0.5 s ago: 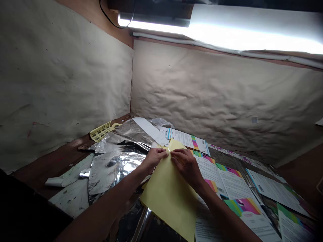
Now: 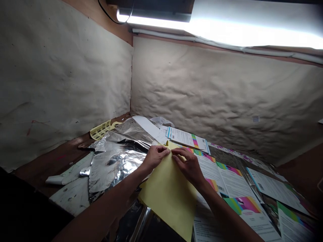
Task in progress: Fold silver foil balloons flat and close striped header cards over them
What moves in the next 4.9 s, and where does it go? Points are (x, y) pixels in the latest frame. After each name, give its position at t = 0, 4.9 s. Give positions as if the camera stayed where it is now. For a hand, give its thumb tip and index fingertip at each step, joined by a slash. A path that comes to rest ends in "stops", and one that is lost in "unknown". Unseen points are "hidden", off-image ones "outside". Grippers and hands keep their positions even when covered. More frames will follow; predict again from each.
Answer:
yellow sticker backing sheet: (169, 192) (176, 188)
left hand: (172, 151)/(171, 154) (180, 165)/(173, 156)

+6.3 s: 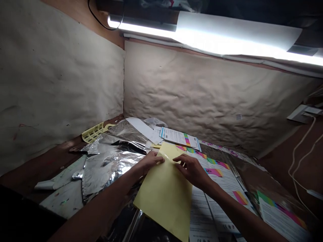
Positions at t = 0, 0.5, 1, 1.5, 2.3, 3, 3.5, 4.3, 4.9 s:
yellow sticker backing sheet: (166, 190) (165, 188) (169, 192) (169, 192) (180, 195) (183, 189) (182, 187) (181, 186) (185, 177)
left hand: (166, 161)/(167, 162) (168, 155)/(167, 157) (167, 159)/(167, 160) (170, 158)/(169, 161) (173, 164)/(173, 165) (173, 164)/(174, 165) (174, 164)/(174, 164) (173, 164)/(174, 164) (172, 158)/(175, 156)
right hand: (177, 165)/(173, 164) (170, 160)/(166, 157) (172, 163)/(168, 160) (173, 162)/(169, 160) (176, 159)/(173, 161) (216, 173)/(214, 175) (215, 174)/(214, 174) (211, 178)/(208, 177) (208, 174)/(200, 166)

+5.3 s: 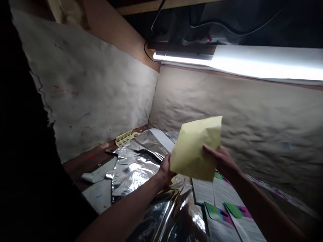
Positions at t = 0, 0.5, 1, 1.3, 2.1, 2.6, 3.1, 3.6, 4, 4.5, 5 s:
yellow sticker backing sheet: (197, 148) (308, 133) outside outside outside stops
striped header card packet: (247, 225) (247, 225) (247, 225) (247, 225) (247, 225) outside hidden hidden hidden hidden hidden
stack of striped header card packets: outside outside outside outside outside outside outside (232, 235) (212, 209) (213, 215) (252, 223)
striped header card packet: (220, 225) (220, 225) (220, 225) (220, 225) (220, 225) outside outside hidden hidden hidden hidden
left hand: (171, 152)/(179, 157) (180, 161)/(183, 161) (181, 164)/(185, 163) (182, 165)/(186, 164) outside/(225, 238) outside outside/(231, 216) (232, 222)/(226, 209) (208, 194)/(205, 194) (209, 191)/(207, 193) (241, 238)/(229, 196)
right hand: (204, 146)/(199, 146) outside outside outside outside outside outside (272, 241)/(258, 216) outside/(269, 228) outside/(280, 241) outside/(250, 219)

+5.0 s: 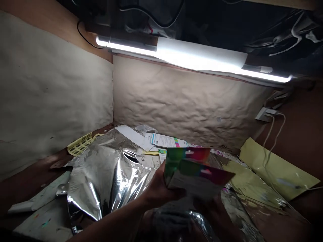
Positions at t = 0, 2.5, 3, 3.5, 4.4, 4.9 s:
stack of striped header card packets: (193, 180) (166, 163) (170, 177) (172, 179) (174, 171) (176, 176)
white paper strip: hidden hidden (181, 118) (187, 174) (176, 174) (180, 178)
left hand: (185, 194)/(179, 167) (155, 163)/(164, 154) (165, 164)/(164, 158) (172, 168)/(166, 160) (175, 174)/(168, 162) (178, 180)/(174, 171)
right hand: (199, 196)/(198, 178) (148, 130)/(149, 128) (185, 128)/(191, 136) (187, 173)/(186, 174) (184, 179)/(191, 159) (183, 180)/(183, 173)

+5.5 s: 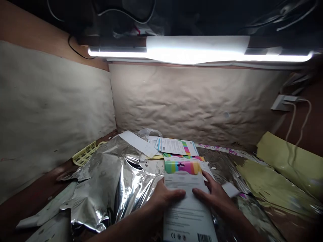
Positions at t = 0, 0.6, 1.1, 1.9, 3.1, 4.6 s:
stack of striped header card packets: (187, 200) (181, 199) (181, 199) (181, 199) (181, 199) (183, 207)
white paper strip: (227, 190) (184, 184) (184, 184) (184, 184) (184, 184) (224, 201)
white paper sheet: (138, 144) (138, 144) (138, 144) (137, 145) (141, 154) (141, 154)
left hand: (186, 191)/(183, 179) (156, 160)/(153, 159) (145, 155)/(148, 156) (147, 155)/(138, 141) (146, 155)/(142, 146) (176, 224)/(178, 201)
right hand: (192, 185)/(193, 168) (163, 163)/(160, 158) (150, 155)/(152, 159) (150, 149)/(154, 153) (151, 145)/(150, 147) (205, 201)/(212, 221)

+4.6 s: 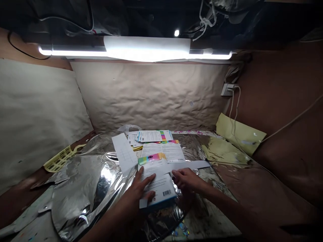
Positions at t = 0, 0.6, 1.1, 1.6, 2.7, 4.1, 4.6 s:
stack of striped header card packets: (156, 180) (154, 178) (172, 156) (173, 160) (166, 158) stops
white paper strip: (182, 167) (176, 162) (191, 147) (193, 150) hidden hidden hidden
small piece of white tape: hidden hidden hidden (148, 157) (156, 166) (155, 162) (155, 163)
right hand: (169, 170)/(175, 182) (160, 168)/(160, 169) (180, 150)/(180, 150) (183, 154)/(178, 151) (174, 157)/(173, 150) (179, 154)/(175, 151) (179, 156)/(174, 154)

